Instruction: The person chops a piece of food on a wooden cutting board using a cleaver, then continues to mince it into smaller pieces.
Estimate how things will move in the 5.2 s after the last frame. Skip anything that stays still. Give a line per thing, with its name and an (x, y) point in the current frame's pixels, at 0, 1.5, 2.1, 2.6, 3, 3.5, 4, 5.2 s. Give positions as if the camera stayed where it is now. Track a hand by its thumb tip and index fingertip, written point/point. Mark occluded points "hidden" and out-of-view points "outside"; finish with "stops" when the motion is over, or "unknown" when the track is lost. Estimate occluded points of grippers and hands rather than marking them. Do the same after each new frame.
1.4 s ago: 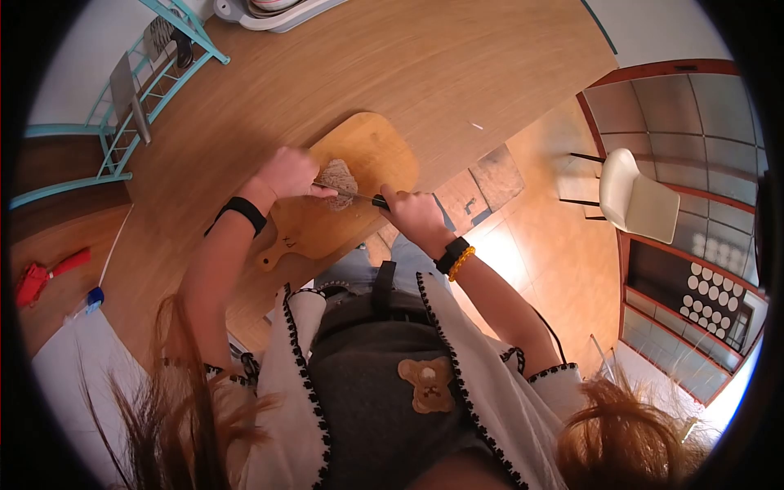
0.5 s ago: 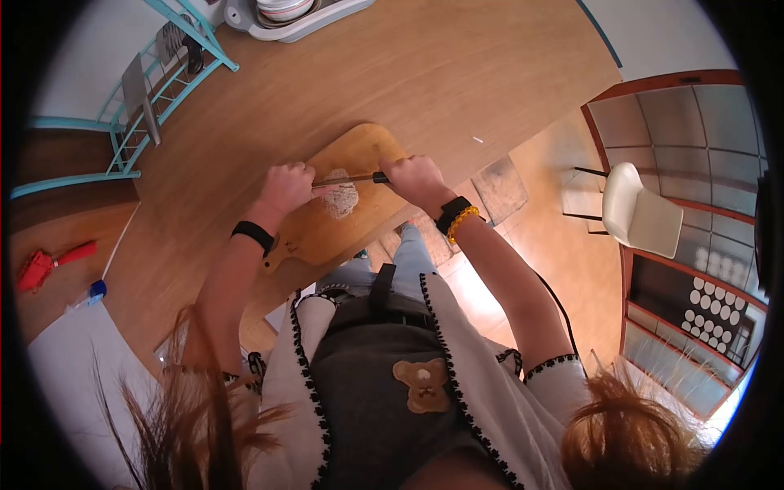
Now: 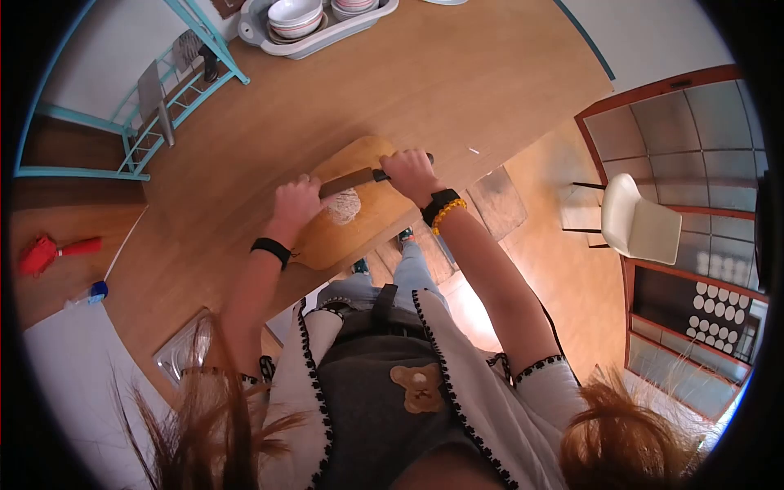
steel cleaver with black handle: (354, 180) (337, 205) (354, 200) (384, 197) (389, 203) (356, 194) (351, 193) (322, 239)
left hand: (336, 199)/(310, 189) (279, 207)/(272, 209) (275, 210)/(273, 210) stops
right hand: (389, 173)/(392, 171) (351, 249)/(362, 255) (361, 246)/(369, 256) (401, 232)/(401, 259) (409, 232)/(410, 260) (371, 229)/(377, 253) (359, 242)/(366, 256) (349, 276)/(364, 281)

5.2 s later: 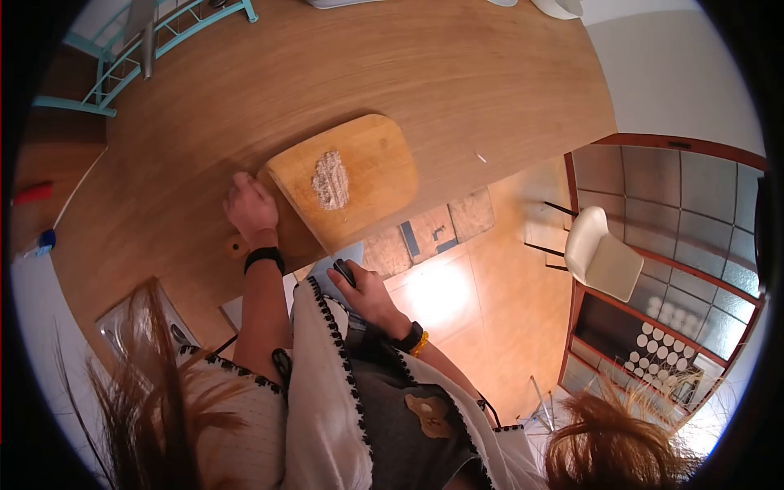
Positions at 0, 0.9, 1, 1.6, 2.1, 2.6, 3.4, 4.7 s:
steel cleaver with black handle: (305, 223) (346, 189) (346, 193) (342, 197) (374, 186) (350, 206) (381, 187) (358, 185)
right hand: (332, 272)/(345, 278) (362, 249)/(380, 248) (362, 250)/(381, 248) (353, 251)/(374, 246) (403, 224)/(400, 260) (378, 243)/(385, 275) (396, 230)/(393, 263) (365, 239)/(367, 256)

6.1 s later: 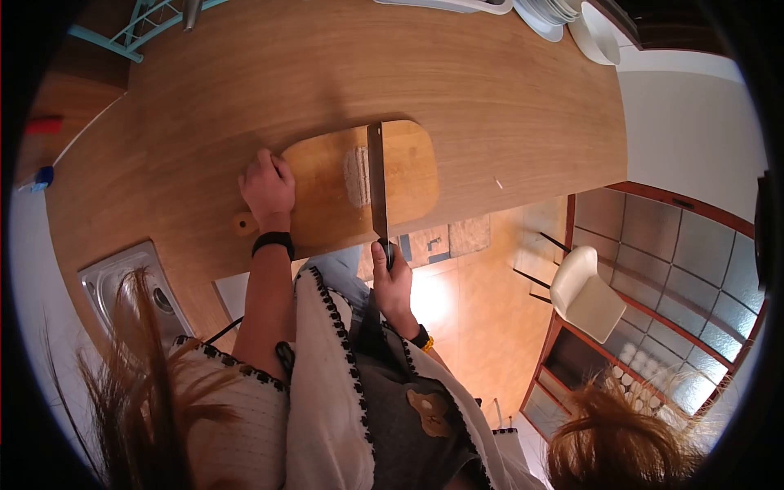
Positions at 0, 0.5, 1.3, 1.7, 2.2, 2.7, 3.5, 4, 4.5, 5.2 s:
steel cleaver with black handle: (377, 189) (362, 189) (354, 190) (339, 196) (382, 186) (393, 189) (368, 191) (363, 192) (403, 191) (381, 196)
right hand: (374, 245)/(378, 257) (363, 245)/(370, 257) (358, 247)/(362, 257) (347, 253)/(355, 263) (377, 243)/(378, 259) (388, 245)/(385, 259) (375, 248)/(378, 260) (370, 249)/(374, 261) (400, 248)/(396, 261) (382, 254)/(386, 267)

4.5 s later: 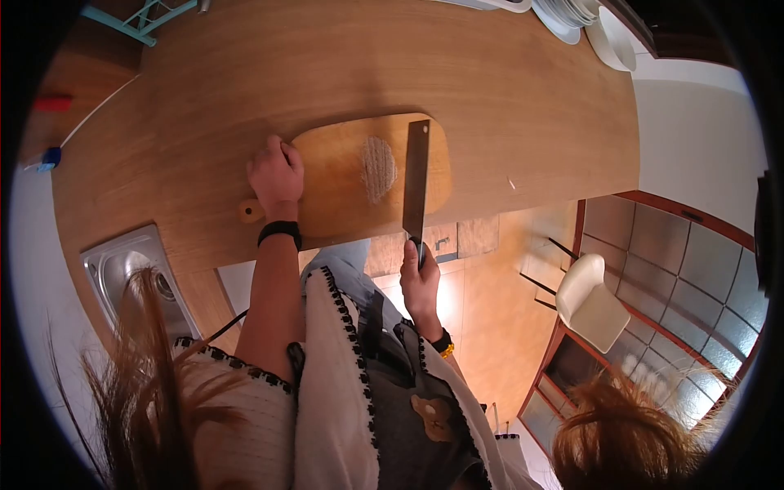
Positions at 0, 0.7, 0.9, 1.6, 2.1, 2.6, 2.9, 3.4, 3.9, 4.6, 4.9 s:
steel cleaver with black handle: (415, 186) (392, 190) (413, 189) (383, 182) (414, 149) (391, 167) (406, 153) (346, 185) (396, 180) (403, 179) (400, 228)
right hand: (409, 244)/(404, 258) (391, 250)/(394, 263) (411, 247)/(409, 264) (383, 240)/(388, 247) (443, 181)/(456, 185) (447, 182)/(454, 179) (443, 194)/(455, 196) (355, 247)/(364, 259) (387, 246)/(390, 261) (404, 239)/(411, 253) (450, 247)/(463, 247)

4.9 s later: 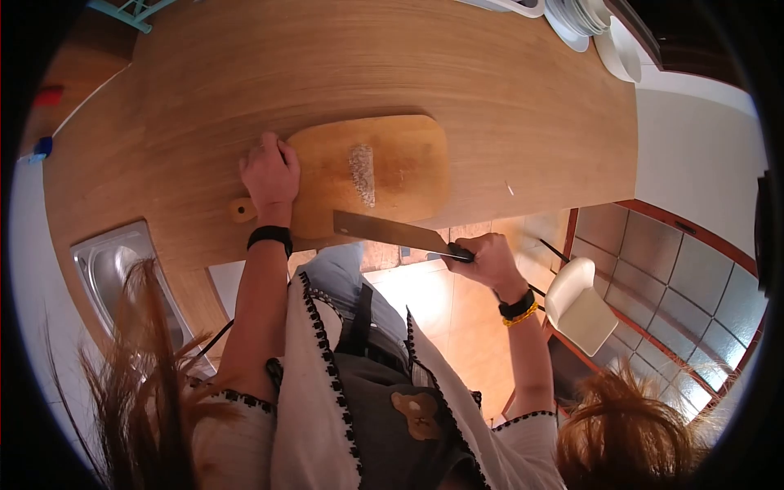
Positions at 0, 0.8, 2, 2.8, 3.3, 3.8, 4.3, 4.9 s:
steel cleaver with black handle: (397, 233) (405, 185) (435, 186) (370, 179) (384, 183) (364, 186) (354, 190) (405, 183)
right hand: (447, 255)/(460, 254) (442, 211)/(453, 214) (418, 229)/(413, 250) (378, 233)/(376, 257) (383, 238)/(382, 244) (350, 246)/(369, 250) (355, 256)/(367, 248) (397, 254)/(404, 269)

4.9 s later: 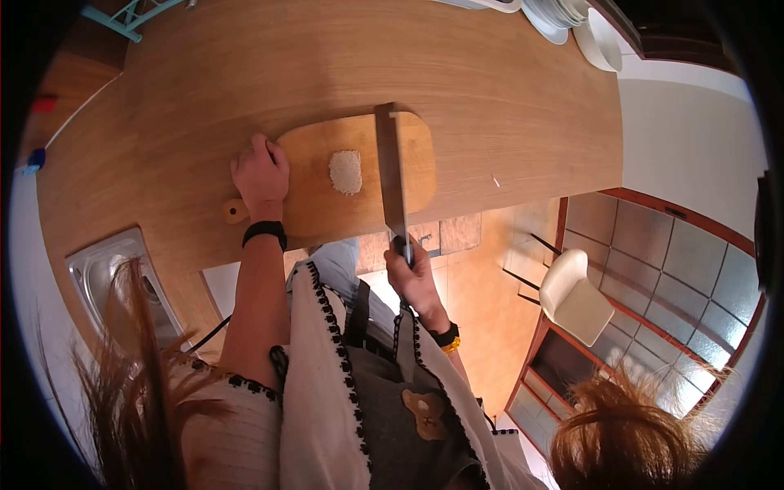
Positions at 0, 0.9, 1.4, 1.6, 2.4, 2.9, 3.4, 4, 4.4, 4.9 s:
steel cleaver with black handle: (392, 176) (354, 186) (362, 188) (361, 182) (367, 180) (361, 180) (338, 181) (346, 181) (351, 182) (357, 184)
right hand: (387, 246)/(395, 260) (369, 239)/(369, 262) (373, 239)/(369, 256) (373, 232)/(370, 251) (376, 231)/(371, 248) (366, 225)/(375, 210) (346, 232)/(352, 208) (353, 232)/(359, 210) (357, 234)/(363, 213) (362, 236)/(369, 217)

